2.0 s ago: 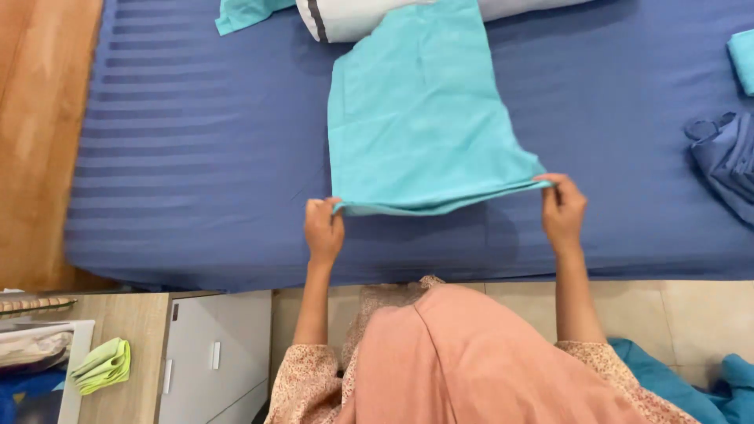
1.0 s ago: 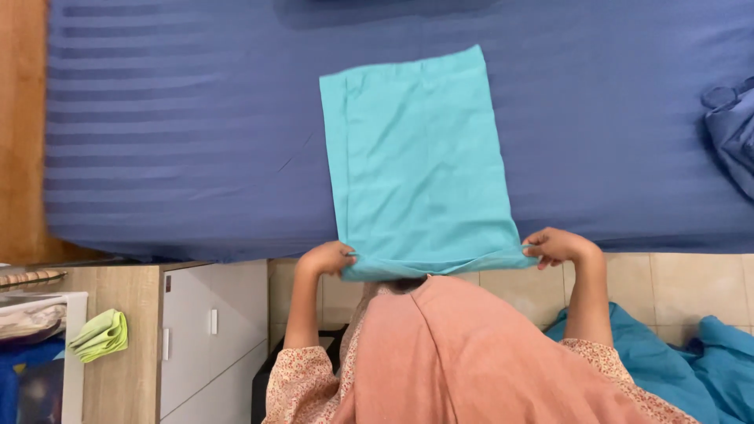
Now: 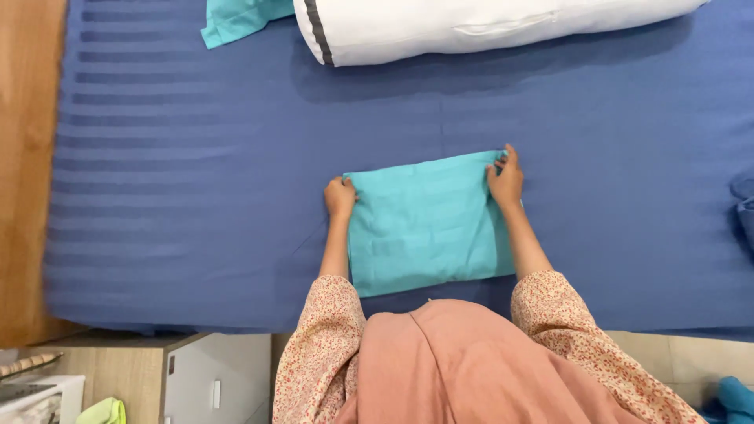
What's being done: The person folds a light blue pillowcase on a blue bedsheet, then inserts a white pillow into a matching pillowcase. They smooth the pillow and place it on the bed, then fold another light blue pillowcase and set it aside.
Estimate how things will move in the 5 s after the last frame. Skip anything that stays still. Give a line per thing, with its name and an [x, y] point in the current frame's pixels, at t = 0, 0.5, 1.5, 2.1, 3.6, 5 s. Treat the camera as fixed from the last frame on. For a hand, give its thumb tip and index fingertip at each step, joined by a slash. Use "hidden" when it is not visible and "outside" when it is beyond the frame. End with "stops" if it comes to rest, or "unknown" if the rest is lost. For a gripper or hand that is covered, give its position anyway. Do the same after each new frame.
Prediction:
light blue pillowcase: [426, 224] [436, 207] [429, 192] [428, 186] [378, 214] [387, 216]
left hand: [348, 177]/[347, 183] [442, 221]/[446, 197] [420, 236]/[410, 203] [431, 187]/[424, 157] [405, 203]/[406, 179] [350, 248]/[366, 225]
right hand: [490, 165]/[508, 144] [444, 216]/[450, 189] [478, 221]/[501, 195] [506, 205]/[527, 191] [388, 265]/[383, 245] [424, 206]/[404, 194]

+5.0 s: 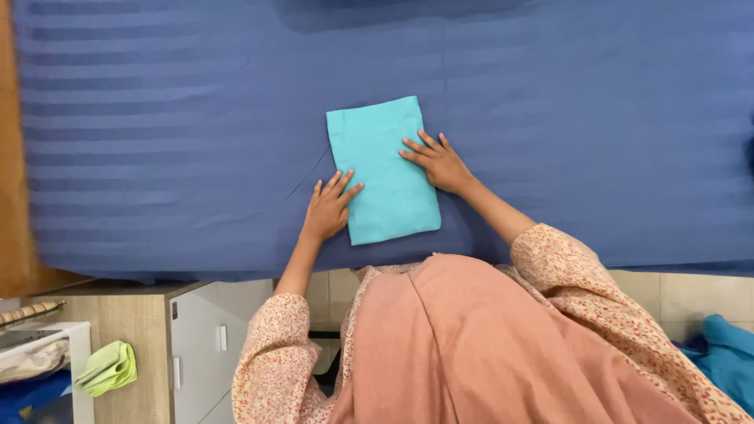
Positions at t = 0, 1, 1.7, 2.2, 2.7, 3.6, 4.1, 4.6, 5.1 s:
light blue pillowcase: [383, 172] [389, 186] [386, 189] [388, 196] [376, 206] [659, 285] outside outside outside
left hand: [343, 206]/[361, 182] [354, 198]/[351, 205] [394, 200]/[389, 174] [383, 186]/[360, 160] [360, 186]/[341, 164] [598, 237]/[604, 206] [634, 220]/[640, 193] [641, 215]/[645, 189] [614, 210]/[617, 182]
right hand: [423, 161]/[402, 148] [432, 178]/[441, 189] [393, 194]/[392, 166] [393, 159]/[397, 139] [378, 183]/[401, 171] [651, 275]/[664, 269] outside outside [620, 205]/[638, 181]

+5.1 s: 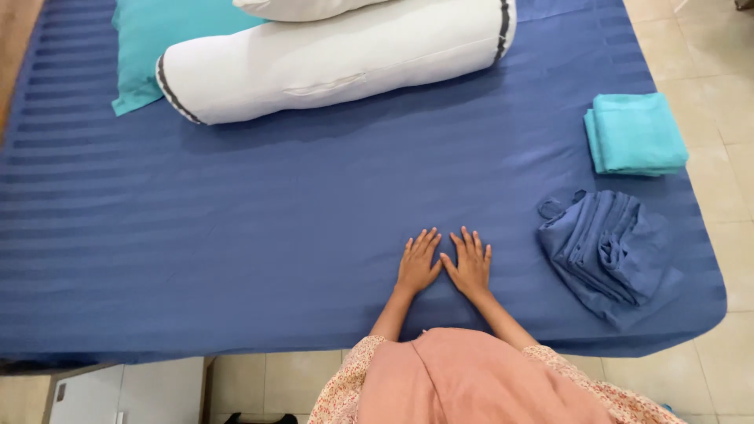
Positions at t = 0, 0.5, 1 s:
left hand: [442, 259]/[438, 234] [315, 277]/[303, 255] [257, 204]/[247, 183]
right hand: [444, 254]/[454, 231] [350, 259]/[358, 236] [277, 217]/[280, 194]

